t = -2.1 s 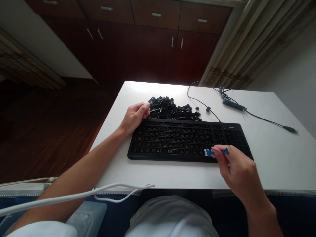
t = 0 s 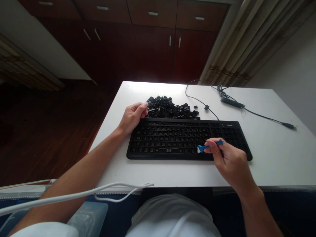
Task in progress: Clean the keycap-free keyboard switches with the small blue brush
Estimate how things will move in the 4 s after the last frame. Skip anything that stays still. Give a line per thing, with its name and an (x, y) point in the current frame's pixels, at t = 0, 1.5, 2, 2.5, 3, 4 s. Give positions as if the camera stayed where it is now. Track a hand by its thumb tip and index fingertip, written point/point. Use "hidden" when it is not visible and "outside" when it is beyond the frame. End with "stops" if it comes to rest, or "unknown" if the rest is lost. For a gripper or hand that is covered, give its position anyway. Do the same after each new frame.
small blue brush with white bristles: (210, 145) (217, 155) (219, 154) (216, 151) (209, 152) (221, 151)
right hand: (209, 146)/(207, 145) (216, 158)/(211, 153) (217, 157)/(214, 152) (214, 152)/(212, 151) (213, 151)/(210, 150) (221, 150)/(218, 150)

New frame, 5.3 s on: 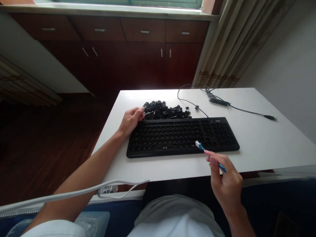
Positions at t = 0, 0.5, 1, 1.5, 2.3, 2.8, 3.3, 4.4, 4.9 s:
small blue brush with white bristles: (211, 157) (210, 151) (195, 155) (198, 157) (186, 164) (207, 155) (216, 153) (203, 139) (205, 139)
right hand: (213, 160)/(207, 153) (206, 155)/(203, 147) (196, 162)/(190, 157) (197, 161)/(191, 159) (187, 167)/(181, 165) (205, 161)/(201, 155) (215, 156)/(210, 150) (203, 139)/(202, 139) (205, 140)/(204, 138)

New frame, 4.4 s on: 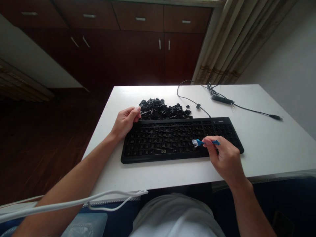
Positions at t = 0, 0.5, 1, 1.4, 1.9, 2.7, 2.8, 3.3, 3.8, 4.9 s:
small blue brush with white bristles: (205, 143) (208, 143) (217, 141) (213, 143) (221, 136) (217, 137) (214, 134) (211, 131) (211, 132) (221, 124)
right hand: (206, 143)/(204, 142) (208, 144)/(207, 142) (216, 144)/(213, 142) (211, 144)/(208, 144) (224, 131)/(217, 136) (220, 135)/(214, 136) (217, 131)/(212, 133) (216, 127)/(209, 129) (214, 125)/(210, 131) (219, 120)/(220, 127)

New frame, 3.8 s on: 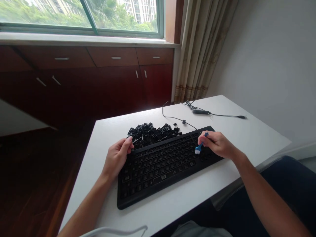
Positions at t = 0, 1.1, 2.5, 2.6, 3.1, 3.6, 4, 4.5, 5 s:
small blue brush with white bristles: (202, 144) (207, 134) (206, 128) (209, 127) (204, 136) (206, 137) (208, 130) (199, 127) (197, 135)
right hand: (202, 137)/(200, 143) (205, 132)/(207, 137) (205, 128)/(204, 131) (207, 127)/(205, 129) (201, 132)/(203, 137) (204, 132)/(205, 138) (208, 129)/(207, 133) (196, 129)/(197, 129) (193, 133)/(199, 137)

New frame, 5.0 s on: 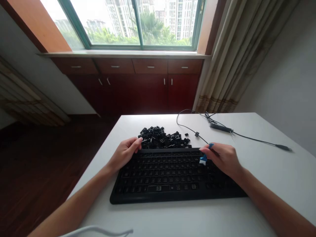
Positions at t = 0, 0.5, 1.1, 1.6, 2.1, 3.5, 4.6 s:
small blue brush with white bristles: (207, 154) (212, 145) (206, 149) (211, 146) (207, 154) (205, 154) (203, 147)
left hand: (141, 140)/(139, 150) (142, 141)/(139, 151) (144, 148)/(137, 156) (146, 148)/(137, 156) (144, 145)/(134, 154) (142, 146)/(132, 156) (143, 147)/(132, 156)
right hand: (202, 150)/(209, 157) (211, 147)/(209, 146) (206, 146)/(207, 151) (209, 150)/(207, 149) (208, 153)/(207, 156) (207, 153)/(203, 153) (203, 146)/(201, 148)

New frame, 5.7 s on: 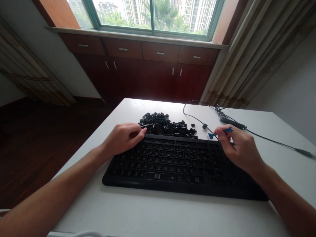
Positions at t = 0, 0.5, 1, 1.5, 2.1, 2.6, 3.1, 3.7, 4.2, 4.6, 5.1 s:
small blue brush with white bristles: (220, 133) (223, 136) (221, 141) (215, 142) (210, 143) (216, 146) (218, 157) (217, 146) (223, 137) (230, 145) (226, 134)
right hand: (217, 134)/(215, 135) (219, 138)/(219, 138) (222, 135)/(218, 144) (212, 143)/(213, 145) (211, 145)/(207, 145) (214, 145)/(213, 147) (216, 146)/(215, 157) (215, 145)/(213, 147) (221, 136)/(219, 139) (228, 132)/(228, 146) (226, 129)/(221, 132)

